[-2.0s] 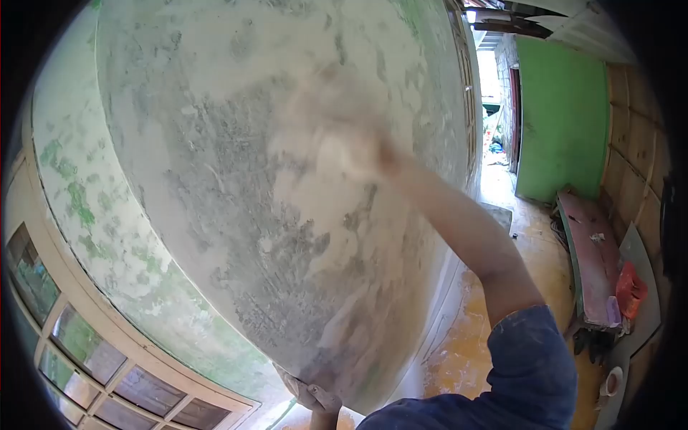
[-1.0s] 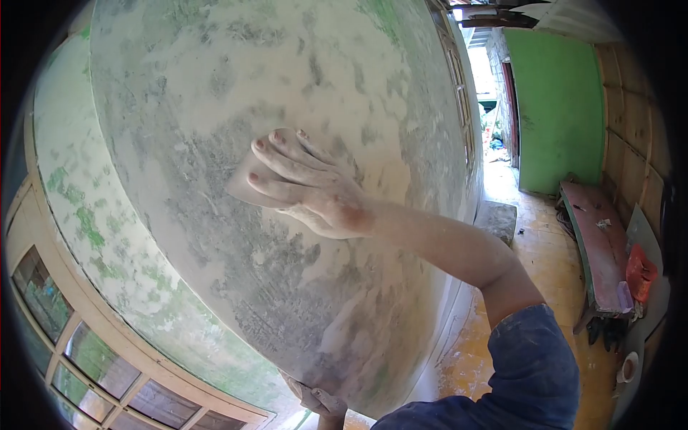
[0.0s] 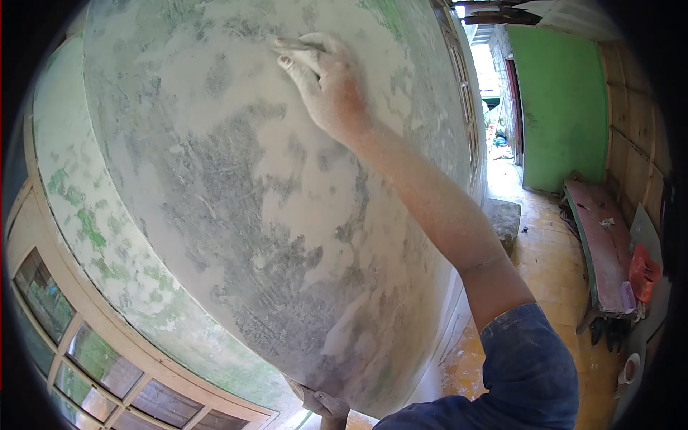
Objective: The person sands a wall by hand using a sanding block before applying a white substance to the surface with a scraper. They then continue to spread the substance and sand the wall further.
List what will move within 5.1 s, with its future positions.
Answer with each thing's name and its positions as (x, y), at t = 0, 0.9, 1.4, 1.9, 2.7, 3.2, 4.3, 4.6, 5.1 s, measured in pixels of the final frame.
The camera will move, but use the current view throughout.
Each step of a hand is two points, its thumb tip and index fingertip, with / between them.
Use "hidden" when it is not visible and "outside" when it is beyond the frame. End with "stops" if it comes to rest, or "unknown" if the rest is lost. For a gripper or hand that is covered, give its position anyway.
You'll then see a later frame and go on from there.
folded dusty sandpaper: (296, 48) (311, 89) (308, 90) (315, 59) (288, 74) (299, 119) (397, 234) (406, 221) (393, 122)
folded dusty sandpaper: (303, 393) (300, 390) (298, 390) (298, 389) (296, 390) (302, 389) (312, 406) (363, 390) (363, 356)
left hand: (320, 393)/(289, 368) (317, 394)/(290, 370) (320, 390)/(290, 365) (318, 392)/(292, 369) (318, 392)/(282, 372) (315, 392)/(296, 374) (316, 401)/(292, 400) (367, 385)/(342, 387) (383, 350)/(357, 347)
right hand: (288, 68)/(287, 57) (311, 100)/(300, 82) (311, 103)/(297, 85) (313, 80)/(298, 66) (286, 87)/(269, 67) (306, 140)/(284, 129) (395, 229)/(391, 219) (403, 220)/(398, 214) (395, 140)/(394, 133)

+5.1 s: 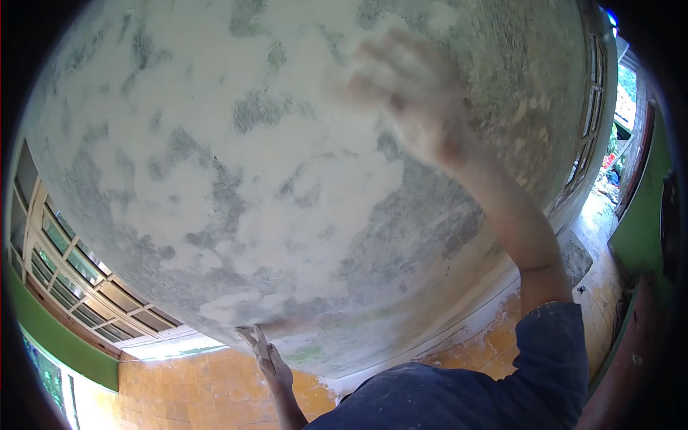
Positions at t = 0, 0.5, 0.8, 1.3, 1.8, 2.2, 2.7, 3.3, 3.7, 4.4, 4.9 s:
folded dusty sandpaper: (360, 81) (323, 144) (339, 76) (283, 219) (307, 73) (322, 39) (326, 151) (339, 158) (351, 217) (501, 412) (498, 382)
folded dusty sandpaper: (251, 336) (251, 339) (250, 339) (250, 337) (250, 339) (250, 339) (251, 339) (251, 341) (250, 348) (355, 114) (412, 177)
left hand: (271, 345)/(256, 325) (271, 344)/(257, 326) (271, 345)/(257, 326) (273, 346)/(259, 326) (271, 348)/(261, 329) (270, 349)/(261, 328) (270, 349)/(260, 329) (269, 350)/(259, 330) (265, 349)/(251, 331) (322, 146)/(353, 102) (385, 165)/(427, 141)
right hand: (360, 115)/(345, 105) (322, 137)/(307, 121) (332, 110)/(319, 90) (289, 218)/(275, 198) (297, 135)/(286, 106) (316, 91)/(291, 72) (344, 148)/(316, 134) (355, 142)/(335, 130) (356, 230)/(346, 223) (494, 410)/(497, 406) (495, 382)/(497, 375)

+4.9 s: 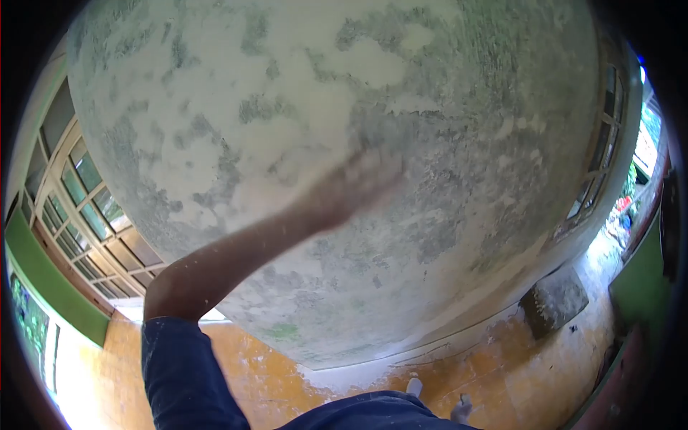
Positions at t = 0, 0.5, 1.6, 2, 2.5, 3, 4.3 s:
folded dusty sandpaper: (464, 401) (515, 258) (495, 198) (495, 199) (492, 202) stops
folded dusty sandpaper: (376, 174) (410, 176) (391, 137) (381, 129) (293, 18) (326, 23) outside
left hand: (355, 161)/(393, 144) (398, 181)/(422, 160) (353, 124)/(390, 104) (355, 131)/(398, 109) (310, 56)/(336, 26) (333, 60)/(356, 21) (369, 9)/outside
right hand: (461, 400)/(464, 394) (512, 265)/(513, 256) (489, 211)/(491, 192) (489, 211)/(490, 192) (487, 214)/(487, 194) stops

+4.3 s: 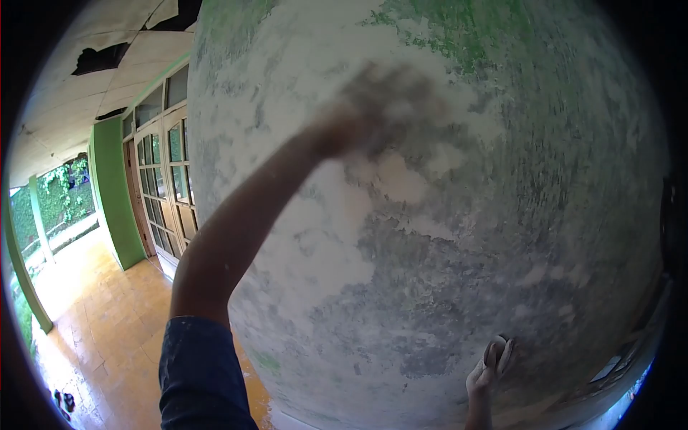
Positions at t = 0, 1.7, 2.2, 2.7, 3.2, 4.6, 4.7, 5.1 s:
folded dusty sandpaper: (414, 97) outside (324, 1) (383, 31) (341, 14) (340, 6) (334, 4) (353, 10)
left hand: (401, 124)/(430, 103) (297, 11)/(295, 3) (352, 25)/(361, 6) (359, 37)/(375, 19) (325, 27)/(316, 21) (351, 13)/(339, 5) (345, 8)/(331, 1) (344, 19)/(347, 4)

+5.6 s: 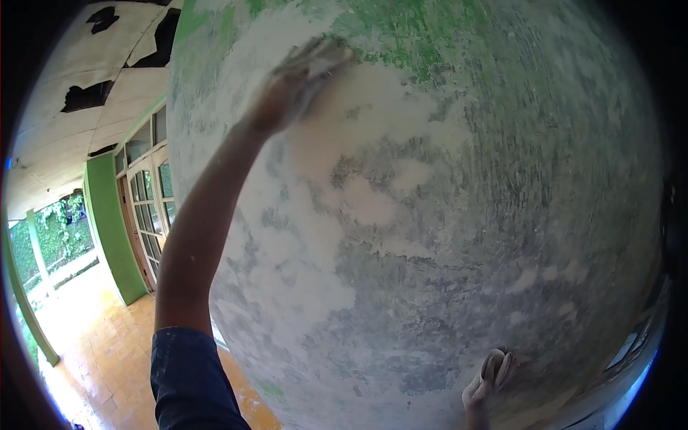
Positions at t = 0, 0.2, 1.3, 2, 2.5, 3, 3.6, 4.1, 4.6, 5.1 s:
folded dusty sandpaper: (333, 57) (257, 34) (323, 164) (340, 124) (387, 138) (288, 65) (417, 138) (345, 57) (422, 134) (357, 73)
left hand: (312, 68)/(336, 49) (271, 43)/(271, 23) (312, 166)/(329, 147) (323, 131)/(336, 108) (355, 135)/(382, 112) (301, 85)/(316, 63) (391, 127)/(417, 108) (370, 85)/(379, 61) (396, 121)/(420, 99) (387, 112)/(402, 82)

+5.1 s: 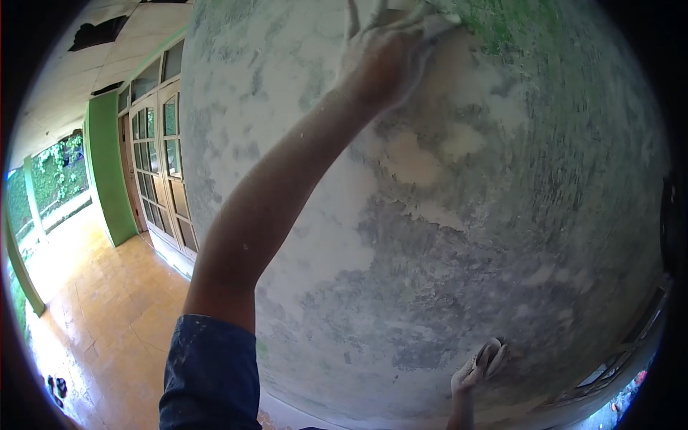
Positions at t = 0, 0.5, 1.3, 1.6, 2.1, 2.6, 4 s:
folded dusty sandpaper: (430, 25) (483, 109) (432, 25) (442, 32) (476, 86) (438, 31) (333, 233)
left hand: (453, 72)/(477, 48) (477, 120)/(500, 104) (444, 61)/(470, 51) (448, 62)/(468, 46) (458, 89)/(474, 74) (444, 64)/(465, 43) (303, 228)/(315, 210)

